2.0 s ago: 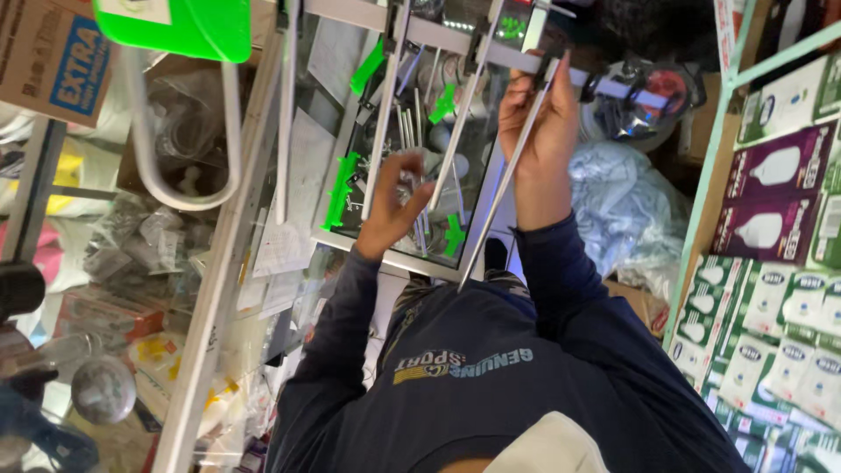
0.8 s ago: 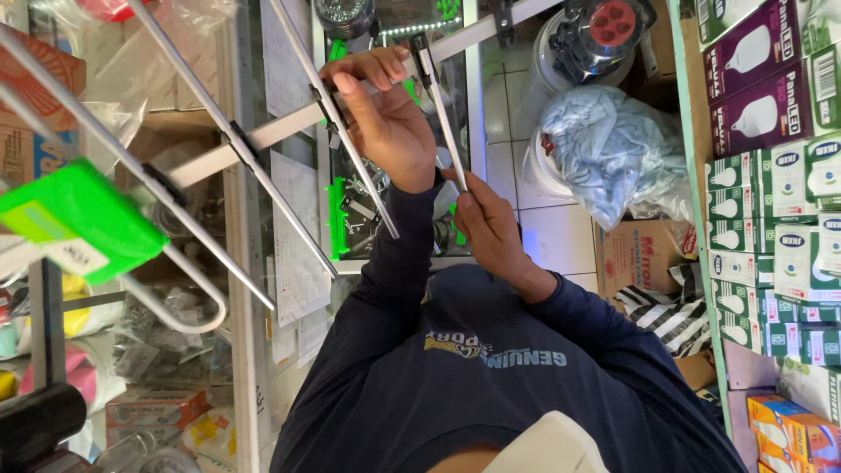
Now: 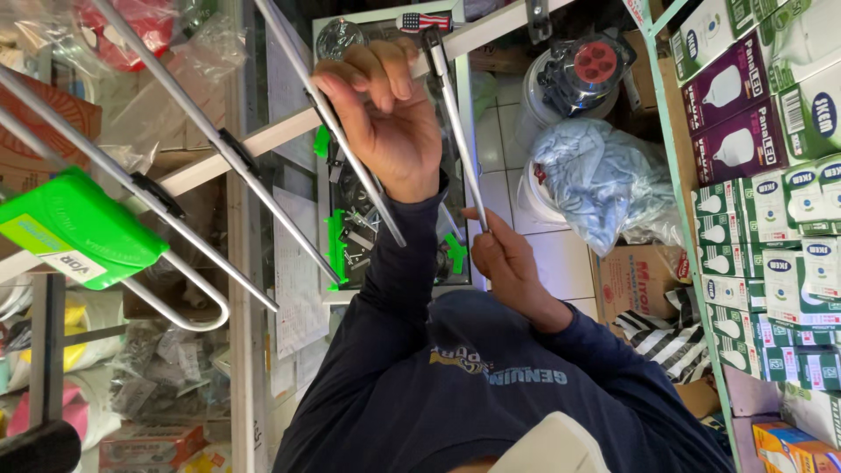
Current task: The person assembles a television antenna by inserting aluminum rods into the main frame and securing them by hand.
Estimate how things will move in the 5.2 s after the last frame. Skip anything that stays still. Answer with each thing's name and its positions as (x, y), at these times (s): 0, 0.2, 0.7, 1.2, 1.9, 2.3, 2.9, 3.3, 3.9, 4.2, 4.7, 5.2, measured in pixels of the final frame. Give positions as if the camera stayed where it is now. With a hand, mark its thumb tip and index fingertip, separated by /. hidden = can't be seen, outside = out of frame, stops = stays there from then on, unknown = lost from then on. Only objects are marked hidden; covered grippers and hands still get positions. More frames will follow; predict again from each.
TV antenna frame with green box: (238, 154) (253, 149) (265, 167) (283, 188) (258, 202) (260, 158) (283, 183) (310, 160) (295, 163) (288, 176) (265, 169) (259, 175)
thin aluminum rod: (459, 131) (473, 127) (469, 127) (461, 128) (444, 116) (453, 120) (457, 125) (452, 119) (449, 122) (446, 120) (448, 127) (443, 126)
left hand: (324, 85)/(367, 92) (349, 67)/(386, 81) (354, 73)/(388, 88) (359, 80)/(384, 96) (334, 90)/(362, 95) (345, 63)/(380, 90) (362, 74)/(385, 100) (376, 60)/(393, 88) (364, 75)/(384, 97) (353, 75)/(374, 98) (344, 78)/(371, 96) (335, 80)/(366, 99)
right hand: (484, 235)/(467, 210) (495, 229)/(474, 209) (494, 220)/(479, 196) (498, 215)/(482, 195) (485, 202)/(472, 185) (481, 213)/(458, 209) (490, 208)/(469, 205) (491, 192)/(482, 174) (484, 193)/(465, 188) (479, 192)/(475, 169) (484, 211)/(461, 207) (485, 205)/(461, 202)

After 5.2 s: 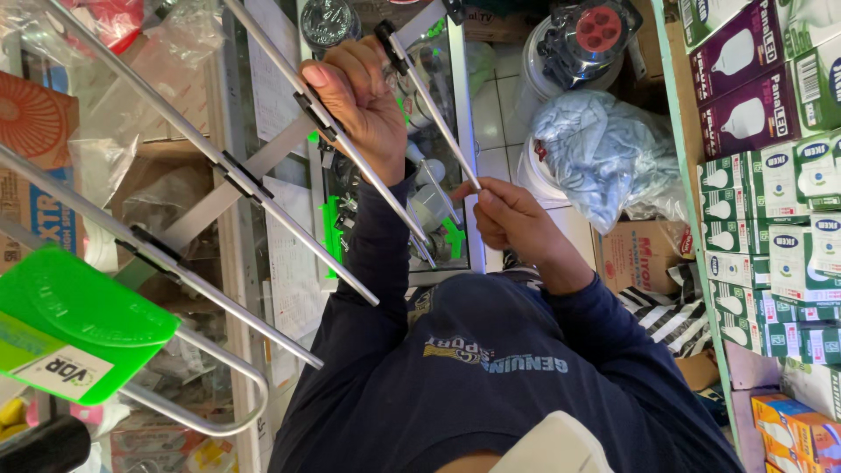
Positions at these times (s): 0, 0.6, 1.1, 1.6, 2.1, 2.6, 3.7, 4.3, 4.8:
TV antenna frame with green box: (242, 179) (239, 173) (241, 184) (262, 205) (242, 196) (246, 206) (195, 161) (218, 157) (241, 144)
thin aluminum rod: (436, 114) (440, 119) (436, 123) (442, 124) (442, 124) (440, 124) (446, 137) (458, 183) (463, 195)
left hand: (316, 73)/(351, 91) (316, 71)/(355, 95) (313, 79)/(348, 103) (323, 90)/(358, 106) (314, 92)/(351, 107) (314, 93)/(352, 107) (280, 71)/(330, 100) (302, 90)/(351, 117) (347, 91)/(386, 125)
right hand: (482, 196)/(458, 193) (485, 210)/(461, 203) (488, 209)/(464, 217) (485, 206)/(467, 198) (488, 202)/(469, 211) (486, 200)/(465, 209) (470, 233)/(450, 208) (521, 185)/(533, 158) (495, 99)/(490, 85)

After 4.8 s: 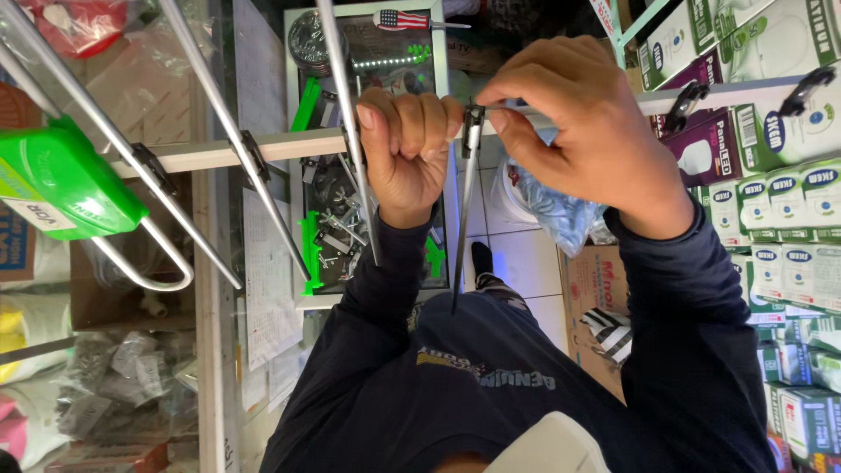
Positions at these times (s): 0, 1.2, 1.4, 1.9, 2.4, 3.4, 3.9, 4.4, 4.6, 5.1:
TV antenna frame with green box: (250, 151) (298, 222) (268, 225) (247, 217) (276, 184) (225, 225) (247, 231) (261, 234) (270, 236) (288, 238)
thin aluminum rod: (465, 208) (466, 197) (458, 191) (448, 140) (435, 122) (429, 143) (429, 128) (421, 97) (419, 87) (425, 76)
left hand: (358, 104)/(392, 138) (405, 135)/(419, 155) (371, 126)/(394, 143) (335, 99)/(366, 121) (340, 78)/(366, 107) (290, 102)/(337, 123) (311, 108)/(352, 133) (329, 114)/(363, 136) (340, 119)/(369, 137) (358, 128)/(381, 145)
right hand: (499, 119)/(496, 106) (480, 120)/(475, 100) (491, 140)/(493, 107) (478, 213)/(455, 206) (473, 182)/(453, 185) (474, 229)/(458, 218) (478, 219)/(459, 216) (477, 207)/(456, 205) (476, 201)/(455, 199) (475, 187)/(451, 185)

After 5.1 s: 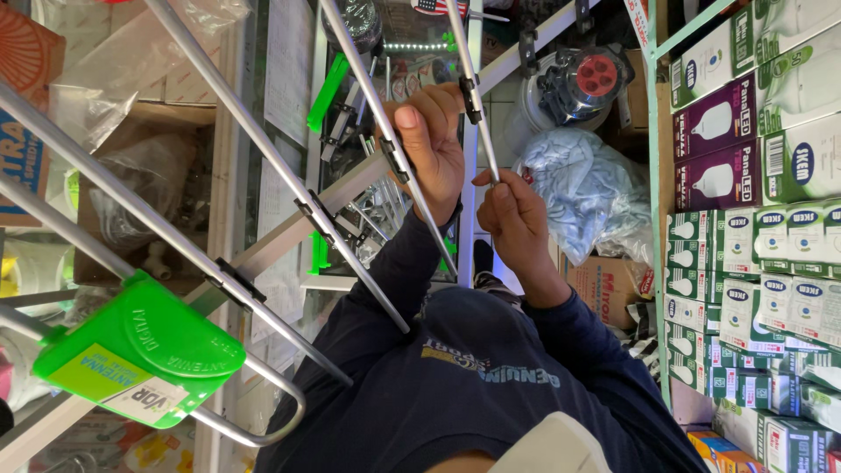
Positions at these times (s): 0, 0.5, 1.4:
TV antenna frame with green box: (318, 215) (326, 220) (281, 176)
thin aluminum rod: (468, 68) (471, 58) (454, 87)
left hand: (404, 112)/(422, 133) (415, 118)/(428, 143) (374, 83)/(400, 112)

